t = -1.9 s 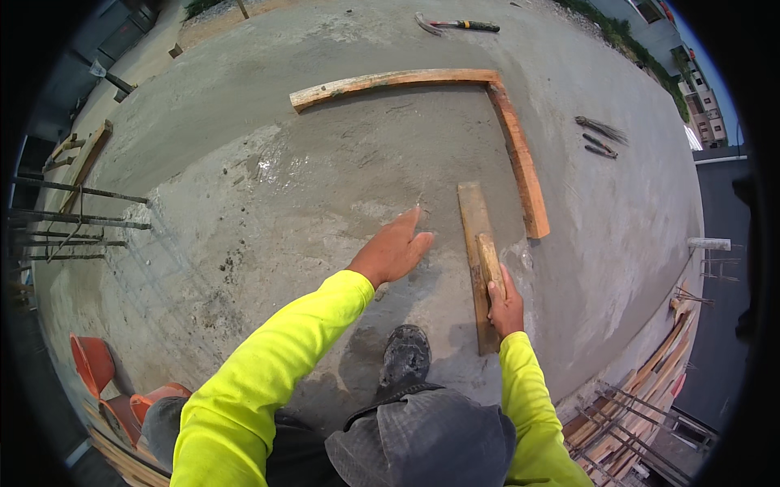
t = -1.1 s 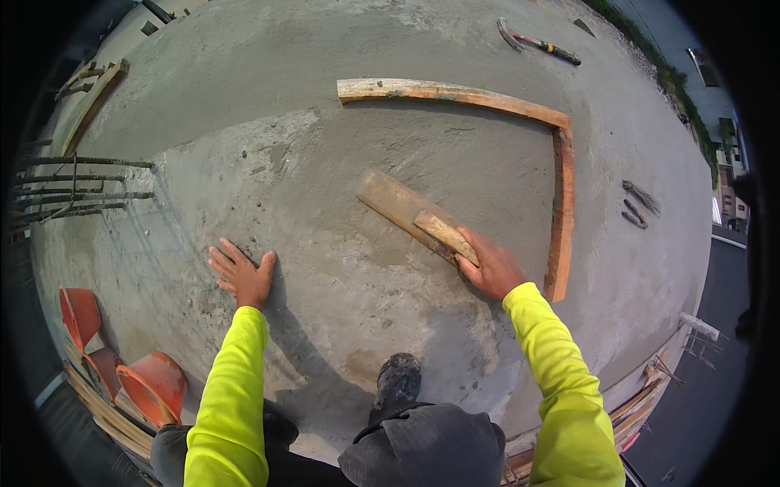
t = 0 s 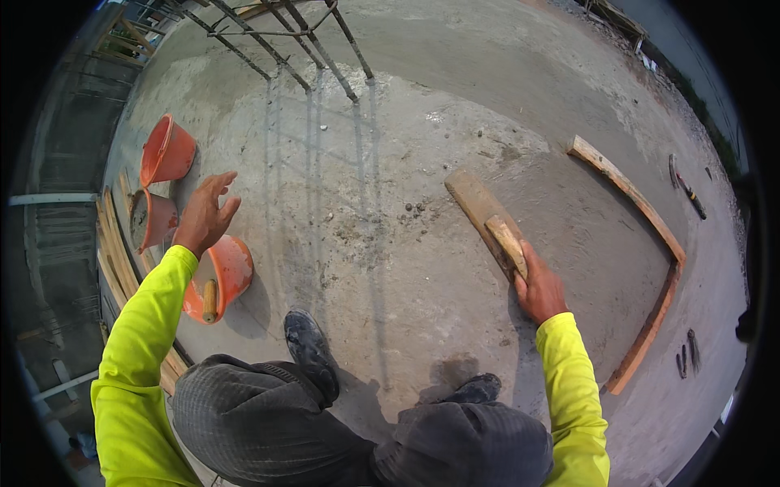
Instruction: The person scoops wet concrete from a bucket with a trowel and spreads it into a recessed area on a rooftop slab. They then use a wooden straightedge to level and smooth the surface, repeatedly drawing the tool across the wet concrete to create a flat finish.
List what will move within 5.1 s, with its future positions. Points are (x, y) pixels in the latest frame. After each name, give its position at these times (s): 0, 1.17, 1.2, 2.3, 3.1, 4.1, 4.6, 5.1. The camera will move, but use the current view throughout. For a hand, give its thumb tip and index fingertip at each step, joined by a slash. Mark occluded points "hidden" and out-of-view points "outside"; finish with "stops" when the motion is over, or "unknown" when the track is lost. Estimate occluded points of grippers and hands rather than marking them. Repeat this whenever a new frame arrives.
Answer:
wooden hand float: (495, 234) (403, 318) (404, 316) (420, 313) (420, 313) (601, 343) (599, 355) (589, 325)
orange bucket of water: (219, 278) (209, 269) (207, 268) (593, 403) (600, 323) (388, 198) stops
wooden-handled trowel: (210, 300) (215, 297) (213, 297) (540, 406) (569, 361) (400, 236) stops
left hand: (233, 203)/(231, 177) (160, 252)/(160, 266) (154, 255)/(156, 266) (620, 351)/(577, 369) (555, 202)/(508, 227) (250, 104)/(248, 127) (246, 94)/(228, 68) (355, 95)/(350, 34)
right hand: (516, 277)/(522, 240) (432, 336)/(423, 302) (427, 336)/(421, 303) (548, 257)/(536, 246) (524, 333)/(536, 317) (599, 360)/(617, 350) (586, 356)/(612, 344) (572, 339)/(601, 321)

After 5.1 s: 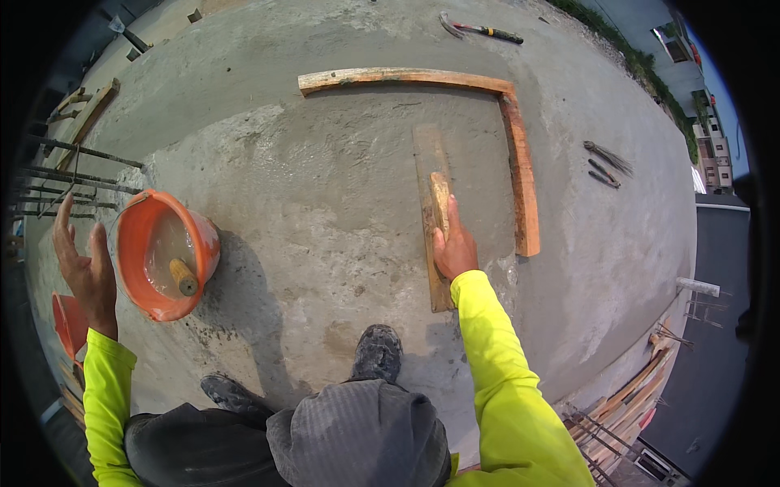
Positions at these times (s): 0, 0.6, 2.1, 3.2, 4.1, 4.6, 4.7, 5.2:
wooden hand float: (436, 217) (389, 219) (408, 181) (411, 181) (389, 210) (404, 189) (364, 203) (346, 221)
left hand: (88, 219)/(65, 191) (87, 230)/(62, 195) (134, 230)/(132, 208) (165, 230)/(166, 227) (154, 220)/(155, 219) (142, 216)/(143, 212) (142, 209)/(145, 202) (136, 181)/(137, 165)
right hand: (436, 240)/(452, 203) (414, 234)/(418, 193) (411, 214)/(414, 172) (434, 208)/(424, 174) (410, 225)/(414, 185) (402, 209)/(411, 170) (383, 229)/(382, 189) (380, 245)/(377, 204)

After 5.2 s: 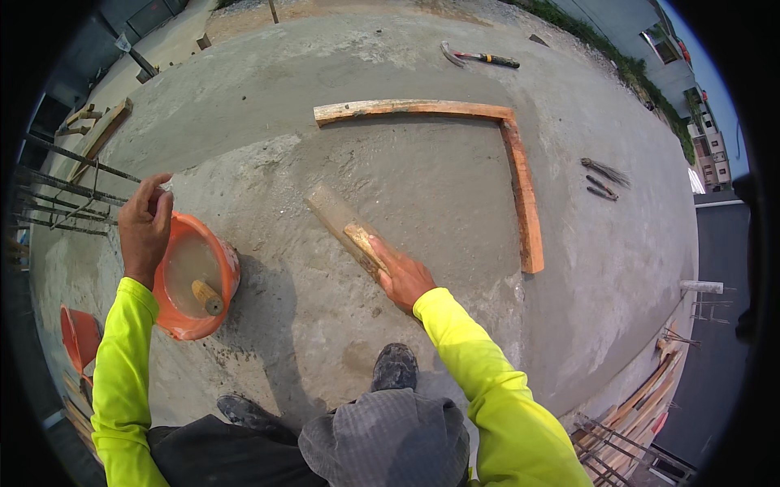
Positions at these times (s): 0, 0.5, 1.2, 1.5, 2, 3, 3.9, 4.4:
wooden hand float: (362, 246) (345, 259) (444, 199) (427, 202) (421, 201) (485, 197) (499, 200) (498, 197)
left hand: (160, 202)/(161, 186) (167, 186)/(167, 168) (146, 225)/(145, 206) (149, 222)/(147, 205) (147, 227)/(146, 208) (167, 218)/(168, 201) (125, 230)/(125, 210) (133, 230)/(134, 211)
right hand: (395, 268)/(391, 230) (377, 281)/(365, 244) (446, 210)/(456, 177) (426, 211)/(443, 179) (423, 214)/(434, 180) (490, 206)/(502, 178) (506, 211)/(517, 184) (504, 202)/(513, 175)

